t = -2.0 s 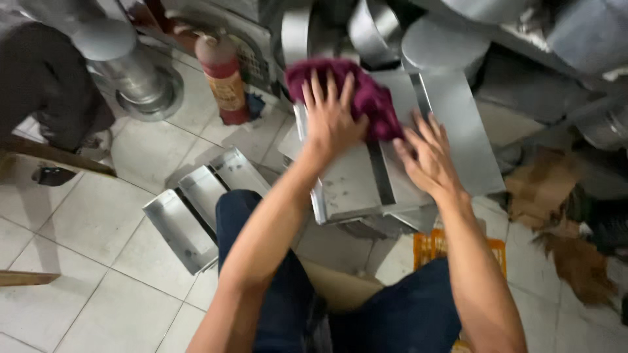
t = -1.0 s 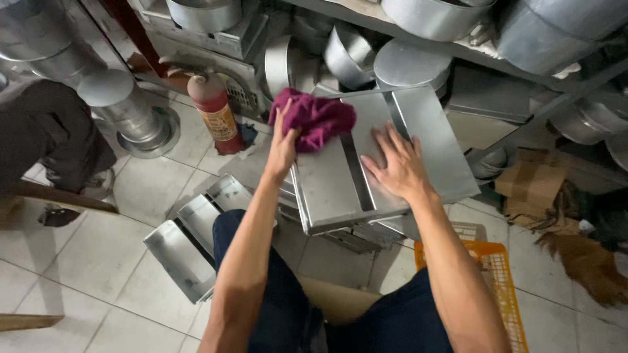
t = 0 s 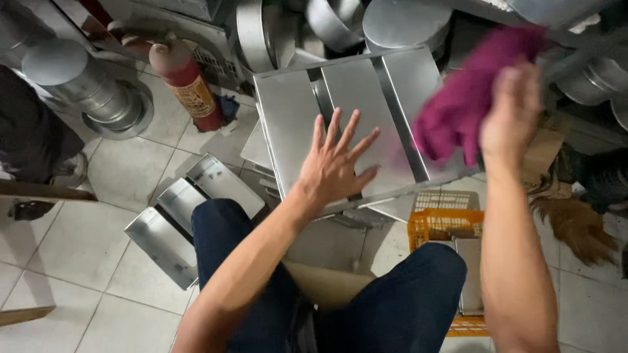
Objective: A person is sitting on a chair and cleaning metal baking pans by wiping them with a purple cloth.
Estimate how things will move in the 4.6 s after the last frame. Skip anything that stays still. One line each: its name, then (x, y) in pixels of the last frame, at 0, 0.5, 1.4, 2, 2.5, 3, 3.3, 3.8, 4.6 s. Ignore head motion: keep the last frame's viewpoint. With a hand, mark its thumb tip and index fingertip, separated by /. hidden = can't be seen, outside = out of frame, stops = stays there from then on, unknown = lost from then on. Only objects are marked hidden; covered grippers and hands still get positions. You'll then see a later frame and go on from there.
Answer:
purple cloth: (469, 96) (392, 91) (460, 156) (417, 82) (432, 140) (501, 103) (437, 91) (457, 136) (445, 151)
metal triple loaf pan: (361, 132) (359, 129) (366, 128) (371, 127) (365, 131) (371, 134) (370, 130) (369, 132) (372, 139)
left hand: (383, 176)/(382, 134) (387, 189)/(381, 133) (384, 169)/(384, 130) (389, 169)/(385, 127) (385, 169)/(385, 131) (387, 172)/(386, 135) (389, 183)/(387, 136) (388, 168)/(386, 130) (290, 147)/(277, 127)
right hand: (512, 85)/(505, 74) (382, 76)/(387, 89) (500, 134)/(448, 126) (400, 103)/(396, 97) (431, 197)/(423, 190) (516, 110)/(521, 91) (418, 103)/(431, 76) (455, 109)/(455, 128) (445, 128)/(460, 123)

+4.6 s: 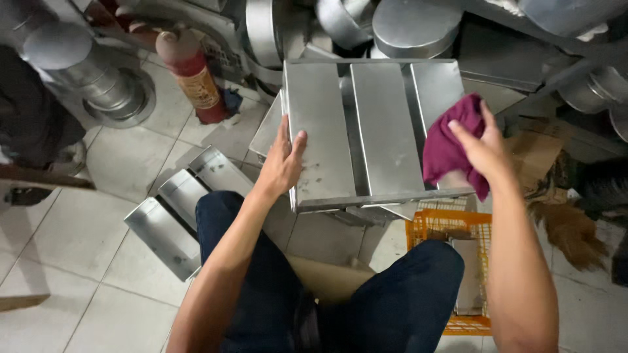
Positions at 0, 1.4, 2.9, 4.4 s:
purple cloth: (453, 147) (526, 68) (427, 132) (360, 93)
metal triple loaf pan: (383, 133) (396, 102) (362, 114) (358, 110)
left hand: (303, 139)/(287, 119) (260, 108)/(271, 88) (367, 188)/(371, 199) (377, 184)/(377, 198)
right hand: (455, 125)/(468, 120) (546, 130)/(525, 113) (406, 134)/(416, 133) (348, 113)/(344, 83)

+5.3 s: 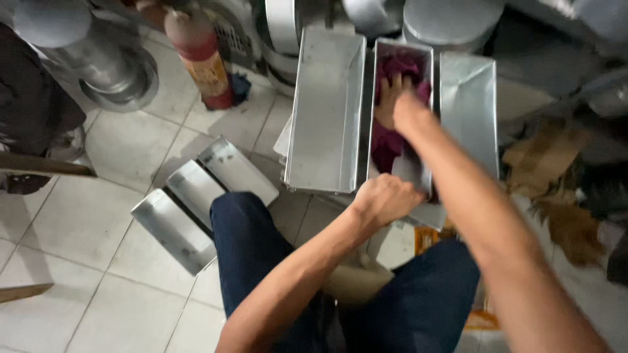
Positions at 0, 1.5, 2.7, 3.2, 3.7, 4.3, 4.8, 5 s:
purple cloth: (397, 108) (408, 170) (346, 86) (354, 183) (358, 40) (355, 191) (541, 225) (518, 225)
metal triple loaf pan: (397, 118) (406, 123) (395, 121) (412, 123) (412, 127) (416, 125) (420, 126) (424, 127)
left hand: (410, 201)/(408, 213) (303, 144)/(303, 115) (308, 134)/(304, 99) (311, 135)/(308, 104) (317, 129)/(317, 110) (311, 127)/(310, 109) (315, 148)/(318, 149) (315, 148)/(318, 141)
right hand: (373, 120)/(377, 97) (387, 181)/(387, 185) (317, 109)/(325, 105) (324, 182)/(327, 182) (329, 96)/(334, 79) (343, 184)/(342, 183) (508, 194)/(524, 197) (505, 198)/(512, 212)

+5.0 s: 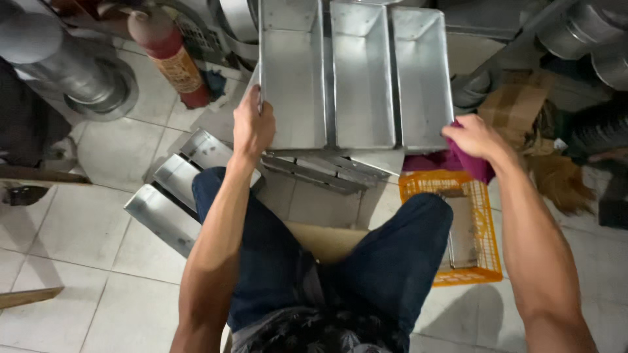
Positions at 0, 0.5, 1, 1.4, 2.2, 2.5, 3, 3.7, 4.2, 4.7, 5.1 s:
purple cloth: (461, 159) (441, 139) (298, 78) (198, 87) (239, 159) (234, 172) (241, 177) (237, 173) (244, 178) (250, 183) (255, 186)
metal triple loaf pan: (359, 78) (306, 41) (106, 61) (62, 102) (145, 172) (168, 187) (178, 197) (177, 192) (181, 191) (184, 194) (183, 186)
left hand: (264, 111)/(267, 105) (175, 109)/(161, 80) (64, 176)/(54, 152) (15, 212)/(41, 198) (107, 232)/(94, 225) (124, 239)/(120, 235) (140, 244)/(138, 245) (154, 241)/(155, 244) (161, 248)/(159, 252) (175, 263)/(180, 264) (165, 252)/(176, 255)
right hand: (447, 137)/(455, 148) (433, 102)/(443, 112) (272, 53)/(277, 45) (169, 33)/(180, 26) (221, 144)/(231, 127) (231, 170)/(238, 155) (240, 173)/(248, 161) (240, 167)/(245, 166) (259, 189)/(267, 191) (248, 188)/(240, 185) (244, 174)/(250, 182)

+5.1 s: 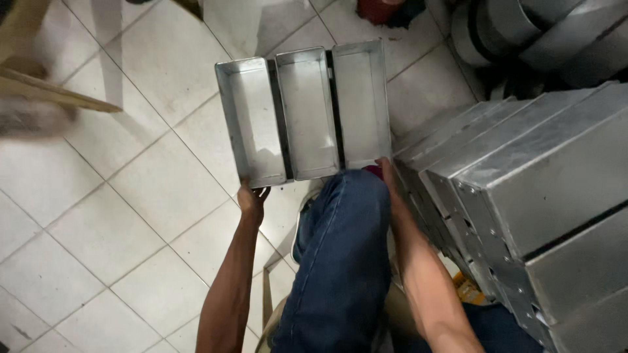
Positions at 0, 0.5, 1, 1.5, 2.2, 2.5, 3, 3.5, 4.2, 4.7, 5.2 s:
purple cloth: (373, 172) (370, 167) (367, 162) (364, 157) (362, 160) (361, 161) (359, 163) (362, 163) (365, 164) (363, 165) (341, 170)
metal triple loaf pan: (307, 114) (303, 112) (298, 115) (304, 85) (299, 120) (302, 115) (300, 107) (307, 115) (313, 101) (318, 101) (289, 98)
left hand: (249, 175)/(252, 176) (251, 179)/(249, 173) (244, 172)/(244, 171) (254, 149)/(245, 136) (247, 181)/(236, 162) (240, 166)/(242, 157) (236, 161)/(237, 154) (242, 161)/(238, 163) (247, 153)/(250, 158) (240, 160)/(251, 154) (276, 168)/(251, 151)
right hand: (375, 153)/(370, 160) (376, 155)/(373, 161) (368, 150)/(369, 159) (367, 136)/(373, 142) (366, 164)/(374, 168) (378, 157)/(386, 155) (378, 134)/(381, 130) (368, 153)/(386, 152) (388, 137)/(395, 138) (382, 140)/(394, 153) (379, 142)/(388, 146)

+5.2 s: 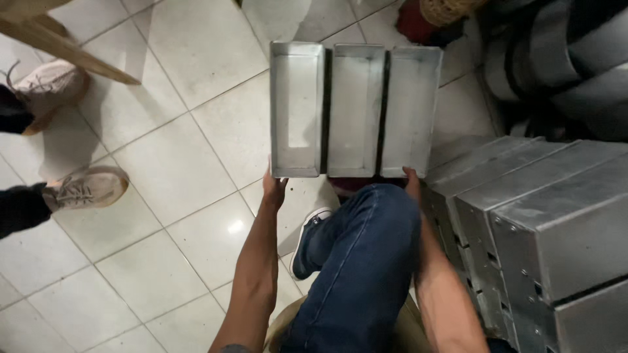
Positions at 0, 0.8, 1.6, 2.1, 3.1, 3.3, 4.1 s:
purple cloth: (361, 184) (359, 180) (347, 192) (372, 205) (438, 238) (437, 269) outside
metal triple loaf pan: (355, 111) (350, 103) (342, 118) (361, 126) (411, 146) stops
left hand: (297, 173)/(276, 152) (273, 148)/(268, 146) (270, 158)/(260, 153) (292, 176)/(287, 161) (359, 204)/(383, 184) (346, 203)/(366, 178) (524, 180)/(516, 176)
right hand: (407, 163)/(411, 168) (394, 164)/(397, 167) (400, 182)/(409, 178) (420, 194)/(426, 195) (427, 255)/(429, 246) (439, 285)/(439, 281) outside

